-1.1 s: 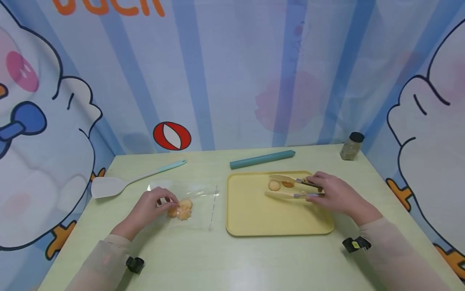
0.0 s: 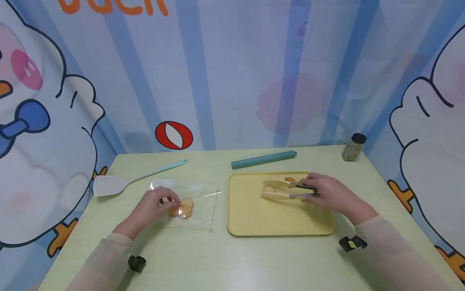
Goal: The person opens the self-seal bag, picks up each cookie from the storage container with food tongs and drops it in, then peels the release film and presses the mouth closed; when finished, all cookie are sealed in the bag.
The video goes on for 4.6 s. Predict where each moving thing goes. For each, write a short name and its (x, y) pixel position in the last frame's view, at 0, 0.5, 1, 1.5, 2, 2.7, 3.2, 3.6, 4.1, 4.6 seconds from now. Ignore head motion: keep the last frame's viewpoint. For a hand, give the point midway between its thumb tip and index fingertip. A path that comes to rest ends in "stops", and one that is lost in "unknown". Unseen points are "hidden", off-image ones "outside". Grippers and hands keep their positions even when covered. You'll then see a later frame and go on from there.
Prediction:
yellow food tongs: (291, 190) (275, 195) (249, 199) (226, 203) (214, 202) (210, 198) (219, 199) (249, 197) (283, 195) (308, 194)
pale round cookie: (270, 190) (251, 195) (224, 202) (204, 206) (191, 205) stops
right hand: (295, 187) (279, 192) (254, 197) (233, 198) (223, 196) (218, 193) (228, 195) (254, 195) (286, 192) (310, 191)

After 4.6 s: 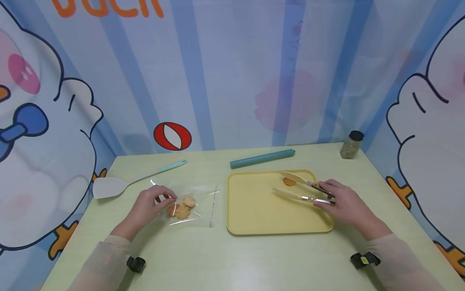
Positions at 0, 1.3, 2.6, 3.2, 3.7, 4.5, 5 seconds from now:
yellow food tongs: (307, 192) (313, 190) (312, 191) (286, 192) (254, 197) (223, 202) (215, 200)
golden-brown swirl cookie: (289, 181) (289, 180) (288, 181) (261, 187) (228, 194) (199, 204) (190, 202)
right hand: (309, 189) (315, 189) (313, 190) (290, 192) (259, 195) (229, 198) (222, 196)

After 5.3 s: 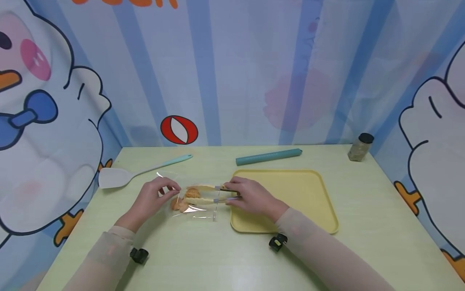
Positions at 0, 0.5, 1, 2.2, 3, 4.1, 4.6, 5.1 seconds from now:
yellow food tongs: (217, 195) (217, 195) (246, 193) (339, 193) (366, 197) (370, 200) stops
right hand: (224, 191) (225, 191) (252, 190) (334, 192) (360, 198) (353, 189) (310, 185) (274, 182)

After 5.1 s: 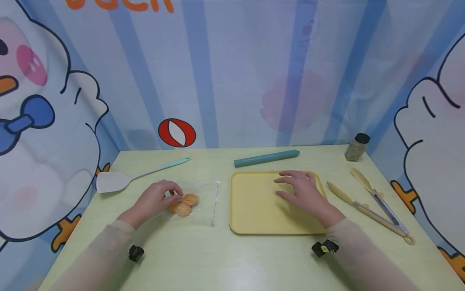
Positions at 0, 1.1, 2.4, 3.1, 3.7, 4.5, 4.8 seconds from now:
left hand: (186, 193) (203, 189) (208, 189) stops
right hand: (272, 184) (221, 187) (218, 186) (218, 185) (218, 186) (221, 187) (224, 189)

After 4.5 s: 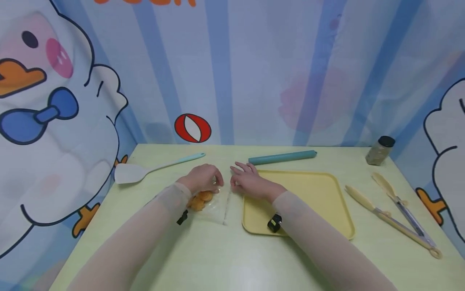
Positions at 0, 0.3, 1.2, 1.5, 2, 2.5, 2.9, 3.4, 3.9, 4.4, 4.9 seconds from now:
thin release film strip: (227, 206) (227, 206) (235, 208) (235, 212) (237, 219) (243, 227) (247, 235) (258, 254) (277, 253) (287, 258) (287, 259)
right hand: (234, 185) (238, 187) (251, 202) (253, 210) (256, 219) (262, 231) (262, 242) (279, 256) (300, 254) (308, 259) (298, 238)

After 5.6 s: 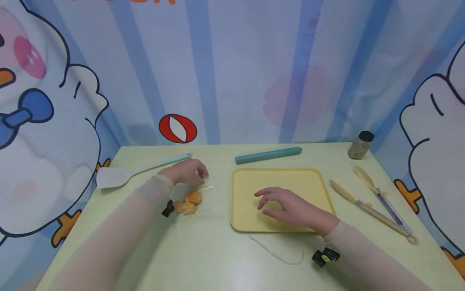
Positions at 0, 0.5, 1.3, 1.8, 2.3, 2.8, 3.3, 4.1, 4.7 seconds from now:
clear self-seal bag: (195, 200) (194, 200) (191, 200) (183, 206) (176, 210) (176, 211) (183, 196) (195, 182) (196, 186)
golden-brown swirl cookie: (194, 196) (194, 197) (193, 194) (186, 193) (180, 195) (181, 194) (184, 182) (205, 185) (203, 192)
left hand: (209, 178) (208, 178) (199, 173) (181, 178) (173, 181) (173, 180) (171, 171) (170, 159) (171, 162)
right hand: (259, 207) (253, 200) (239, 187) (221, 187) (207, 187) (206, 185) (213, 174) (225, 159) (223, 160)

